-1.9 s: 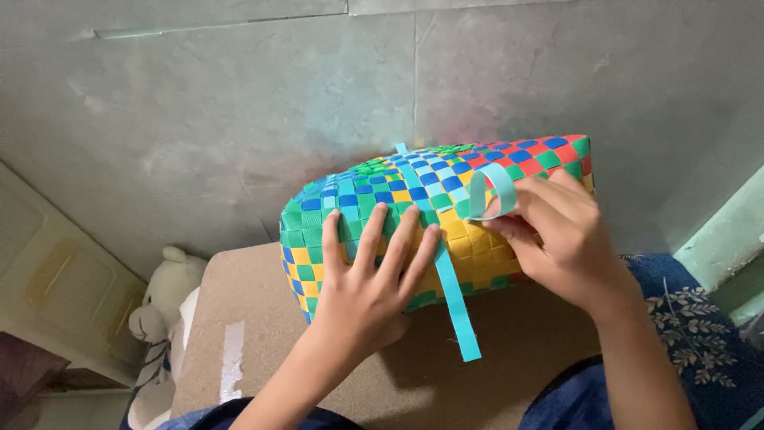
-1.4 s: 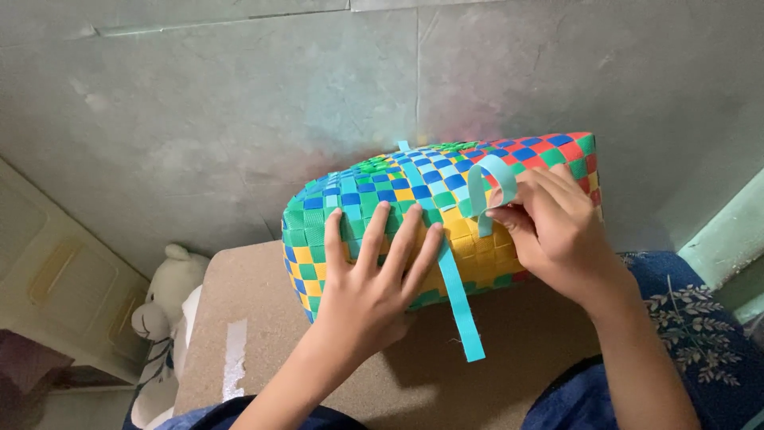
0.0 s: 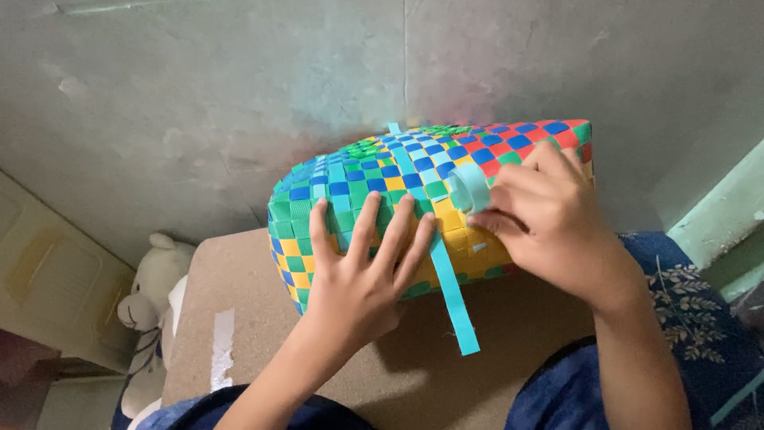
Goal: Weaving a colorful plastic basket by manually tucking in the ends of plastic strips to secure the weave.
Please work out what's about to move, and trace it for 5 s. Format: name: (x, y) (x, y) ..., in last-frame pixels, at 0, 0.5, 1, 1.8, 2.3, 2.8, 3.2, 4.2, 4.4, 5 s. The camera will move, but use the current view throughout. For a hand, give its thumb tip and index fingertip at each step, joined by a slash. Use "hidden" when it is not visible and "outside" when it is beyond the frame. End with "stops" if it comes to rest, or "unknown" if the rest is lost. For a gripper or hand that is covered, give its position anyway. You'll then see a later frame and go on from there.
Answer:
light blue plastic strip: (469, 189) (473, 184) (478, 197) (478, 281) (475, 282) (474, 284) (481, 292) (477, 283) (521, 279) (527, 247)
left hand: (396, 262)/(427, 211) (384, 268)/(425, 205) (387, 274)/(424, 203) (385, 270)/(420, 199) (384, 268)/(420, 194) (379, 275)/(421, 196) (387, 272)/(422, 195) (390, 266)/(425, 198) stops
right hand: (467, 218)/(498, 218) (472, 207)/(497, 211) (474, 225)/(503, 215) (501, 370)/(514, 370) (517, 404)/(557, 379) (467, 342)/(473, 345) (464, 400)/(467, 411) (450, 357)/(442, 362) (478, 323)/(466, 315) (507, 271)/(488, 257)

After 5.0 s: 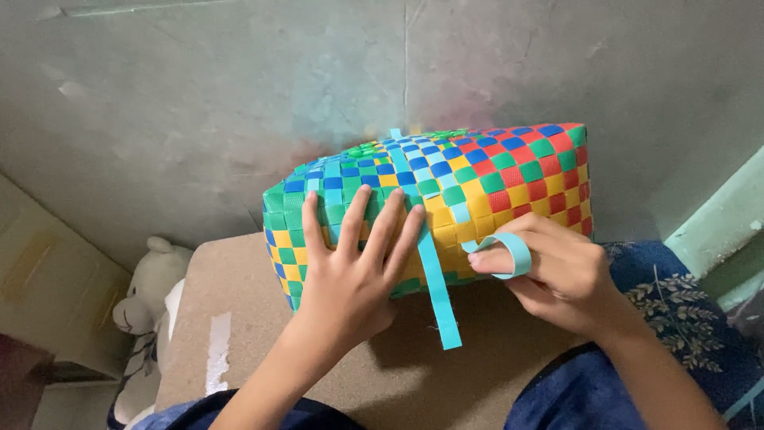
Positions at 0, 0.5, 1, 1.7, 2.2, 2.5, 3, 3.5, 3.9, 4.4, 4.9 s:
light blue plastic strip: (511, 251) (502, 259) (489, 263) (487, 268) (485, 275) (489, 270) (484, 259) (480, 271) (476, 266) (476, 268) (475, 272)
right hand: (495, 276)/(476, 261) (484, 259)/(480, 251) (472, 256)/(477, 263) (471, 263)/(475, 264) (475, 271)/(475, 272) (482, 275)/(486, 272) (485, 258)/(486, 262) (471, 287)/(498, 292) (467, 255)/(475, 265) (454, 285)/(481, 274) (467, 326)/(478, 337)

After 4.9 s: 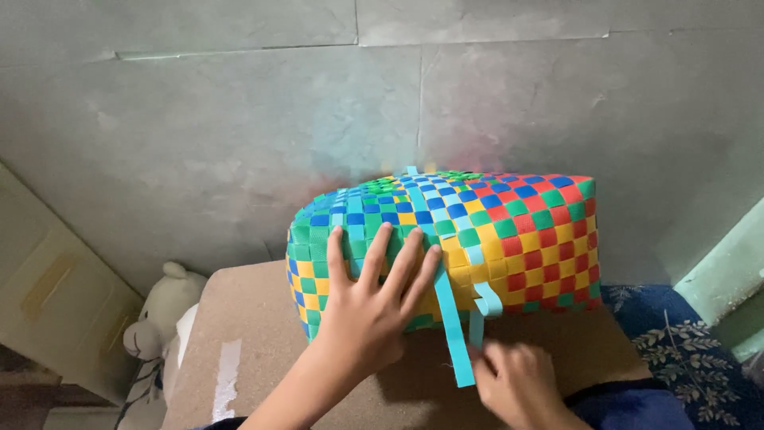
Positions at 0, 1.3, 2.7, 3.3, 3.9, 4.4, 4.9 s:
light blue plastic strip: (485, 305) (501, 309) (487, 338) (492, 329) (491, 330) stops
left hand: (394, 306)/(434, 244) (395, 317)/(464, 266) (384, 323)/(458, 268) (391, 306)/(460, 264) (392, 316)/(461, 267) stops
right hand: (477, 359)/(488, 371) (494, 319)/(496, 312) (479, 347)/(472, 344) (490, 332)/(492, 322) (496, 327)/(496, 320) (487, 326)/(490, 323) (486, 332)/(488, 334)

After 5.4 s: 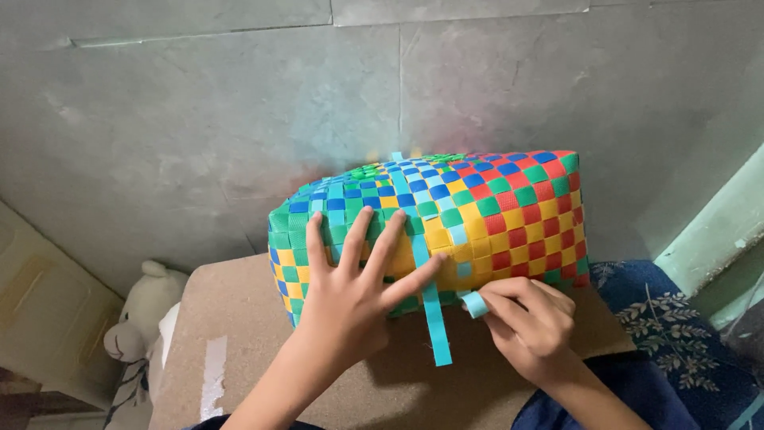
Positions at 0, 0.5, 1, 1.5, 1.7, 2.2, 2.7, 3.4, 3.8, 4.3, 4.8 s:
right hand: (482, 300)/(479, 292) (481, 298)/(488, 296) (482, 299)/(483, 297) (493, 304)/(487, 301) (493, 301)/(487, 302) (494, 306)/(482, 308) (492, 304)/(481, 300) (493, 301)/(481, 292) (497, 302)/(475, 289) (486, 315)/(481, 310) (494, 305)/(483, 308)

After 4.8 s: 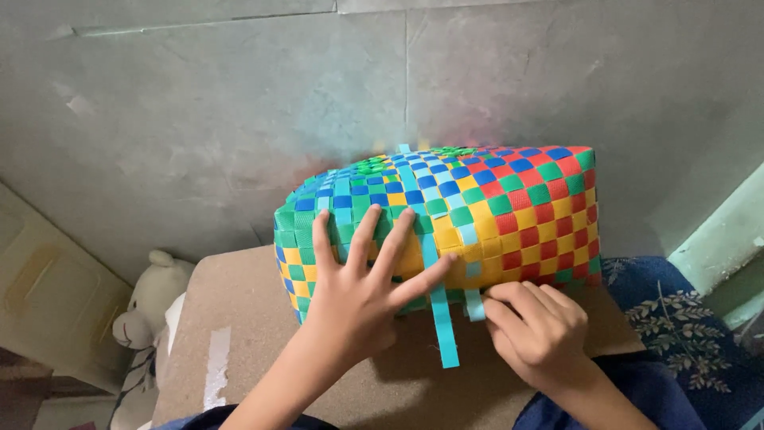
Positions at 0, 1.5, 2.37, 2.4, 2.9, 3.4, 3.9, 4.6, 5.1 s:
colorful woven plastic basket: (437, 229) (438, 228) (439, 198) (440, 199) (439, 197) stops
light blue plastic strip: (475, 306) (467, 313) (486, 224) (487, 228) (479, 227) (477, 232) (473, 238) stops
left hand: (382, 297)/(454, 250) (384, 289)/(456, 254) (389, 257)/(382, 208) (389, 258)/(382, 210) (391, 256)/(382, 209) (386, 257)/(376, 209) (391, 259)/(379, 213) stops
right hand: (500, 302)/(489, 305) (468, 343)/(463, 330) (488, 233)/(494, 228) (488, 235)/(495, 231) (477, 224)/(492, 230) (492, 224)/(491, 228) (494, 240)/(488, 242) (479, 235)/(486, 237) (466, 242)/(479, 245)

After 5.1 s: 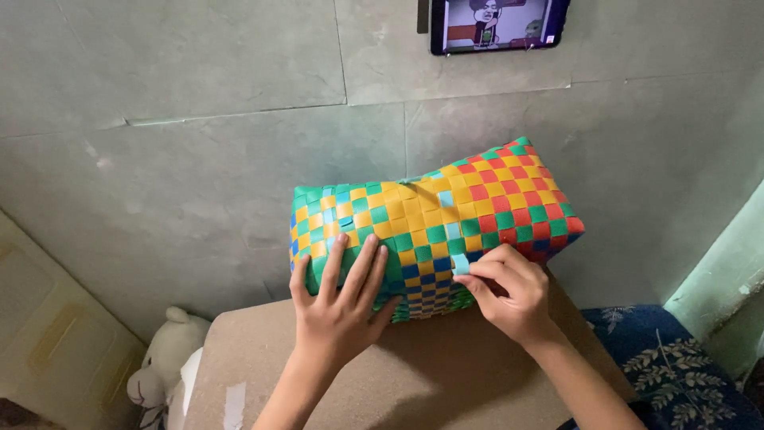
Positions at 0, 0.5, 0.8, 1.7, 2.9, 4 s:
light blue plastic strip: (461, 264) (461, 266) (462, 269) (455, 290) stops
right hand: (458, 272)/(469, 273) (452, 275)/(471, 269) (450, 290)/(474, 292) (459, 312)/(469, 318) (464, 290)/(445, 294) (462, 277)/(466, 285)

